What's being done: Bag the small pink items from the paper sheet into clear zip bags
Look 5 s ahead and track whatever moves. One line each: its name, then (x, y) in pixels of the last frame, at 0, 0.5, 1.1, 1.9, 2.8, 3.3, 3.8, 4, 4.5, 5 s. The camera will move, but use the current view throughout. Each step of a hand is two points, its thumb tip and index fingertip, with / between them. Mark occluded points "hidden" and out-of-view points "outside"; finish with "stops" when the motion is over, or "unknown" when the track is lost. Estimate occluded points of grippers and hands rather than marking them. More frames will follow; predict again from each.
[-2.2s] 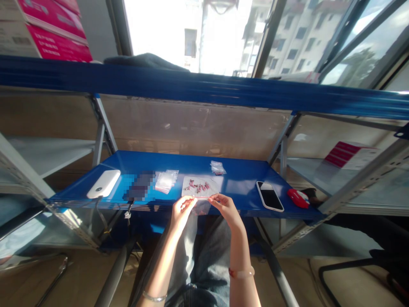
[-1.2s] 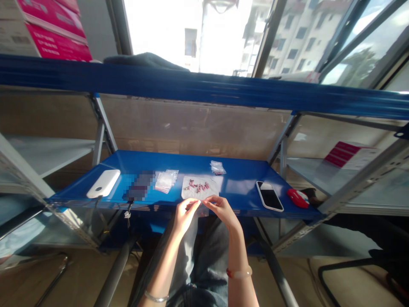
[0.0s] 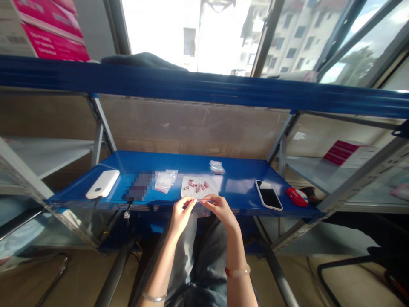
clear zip bag: (201, 208) (202, 208) (201, 208) (201, 207) (199, 206) (194, 207) (198, 198) (200, 198) (199, 197) (196, 194)
left hand: (196, 200)/(197, 202) (199, 201)/(200, 203) (198, 201)/(199, 203) (197, 199)/(199, 200) (193, 198)/(194, 198) (185, 194)/(185, 195) (194, 197)/(195, 198) (200, 202)/(198, 202) (197, 201)/(195, 200) (194, 197)/(193, 197)
right hand: (202, 201)/(202, 203) (203, 200)/(203, 203) (201, 201)/(201, 203) (200, 200)/(199, 201) (203, 195)/(194, 201) (201, 211)/(198, 206) (203, 204)/(201, 205) (207, 202)/(202, 201) (204, 203)/(203, 199) (192, 204)/(202, 181)

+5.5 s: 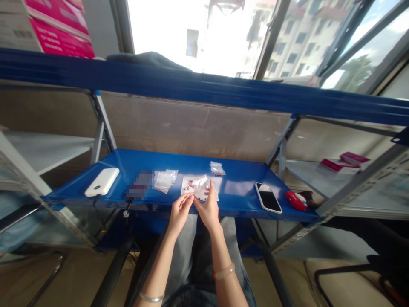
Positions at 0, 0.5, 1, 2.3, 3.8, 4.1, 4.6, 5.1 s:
clear zip bag: (201, 188) (216, 167) stops
clear zip bag: hidden hidden hidden (164, 180) (193, 201) (191, 202) (191, 201) (191, 198)
left hand: (194, 197)/(195, 194) (176, 191)/(177, 190) (171, 192)/(173, 191) (165, 187)/(163, 180) (192, 200)/(195, 192) (189, 199)/(192, 193) (191, 201)/(192, 198) (190, 200)/(193, 199)
right hand: (195, 196)/(212, 180) (215, 172)/(227, 164) (210, 169)/(226, 164) (205, 174)/(211, 172) (194, 194)/(188, 198) (192, 195)/(184, 200) (195, 197)/(195, 205) (196, 196)/(193, 204)

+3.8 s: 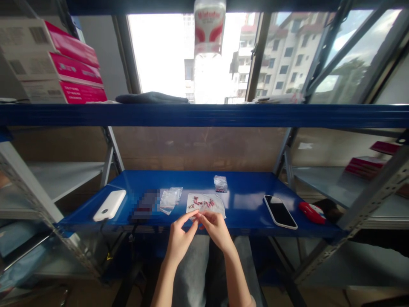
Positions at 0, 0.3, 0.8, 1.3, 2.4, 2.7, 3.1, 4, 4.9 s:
clear zip bag: (197, 221) (196, 222) (196, 221) (195, 218) (195, 226) (200, 231) (191, 235) (193, 234) (180, 217)
left hand: (197, 220)/(199, 210) (194, 219)/(197, 212) (196, 221)/(197, 218) (195, 220)/(198, 219) (192, 222)/(197, 227) (193, 220)/(195, 228) (190, 222)/(188, 234) (197, 244)/(196, 219) (187, 218)/(182, 206)
right hand: (198, 213)/(192, 218) (196, 215)/(188, 221) (200, 216)/(201, 225) (200, 215)/(199, 224) (201, 226)/(200, 233) (206, 225)/(209, 232) (202, 243)/(197, 243) (212, 240)/(195, 248) (196, 194)/(200, 195)

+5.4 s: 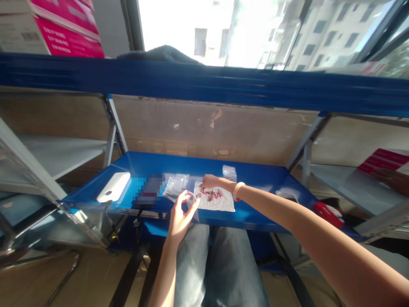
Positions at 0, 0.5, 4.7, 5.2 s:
left hand: (197, 201)/(188, 191) (195, 205)/(190, 193) (192, 208)/(193, 199) (192, 208)/(193, 199)

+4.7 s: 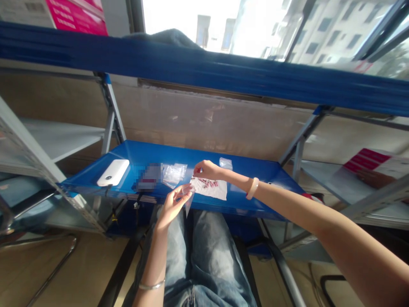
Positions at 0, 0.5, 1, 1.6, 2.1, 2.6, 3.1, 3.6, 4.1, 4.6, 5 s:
right hand: (196, 177)/(195, 177) (193, 182)/(190, 184) (213, 186)/(211, 185) (206, 188)/(207, 187) (206, 181)/(206, 181) (189, 186)/(187, 185) (206, 181)/(204, 180) (217, 186)/(216, 187) (214, 183)/(210, 184) (192, 184)/(188, 186) (197, 179)/(194, 176)

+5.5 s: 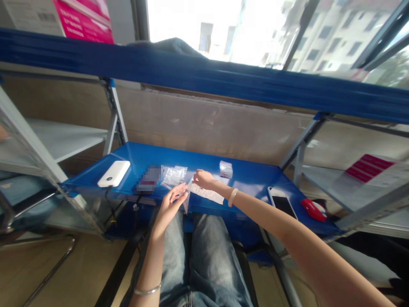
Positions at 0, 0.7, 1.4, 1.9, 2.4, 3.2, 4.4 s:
clear zip bag: (184, 199) (177, 196) (180, 202) (183, 197) (186, 195) (190, 197) (228, 167)
left hand: (187, 192)/(186, 184) (182, 189)/(179, 183) (176, 187)/(176, 187) (176, 186)/(176, 186) (180, 187)/(180, 187) (189, 190)/(188, 190) (226, 163)/(222, 162)
right hand: (194, 182)/(195, 182) (177, 187)/(178, 184) (190, 197)/(184, 192) (194, 190)/(191, 189) (195, 188)/(194, 190) (193, 192)/(191, 194) (233, 170)/(231, 166)

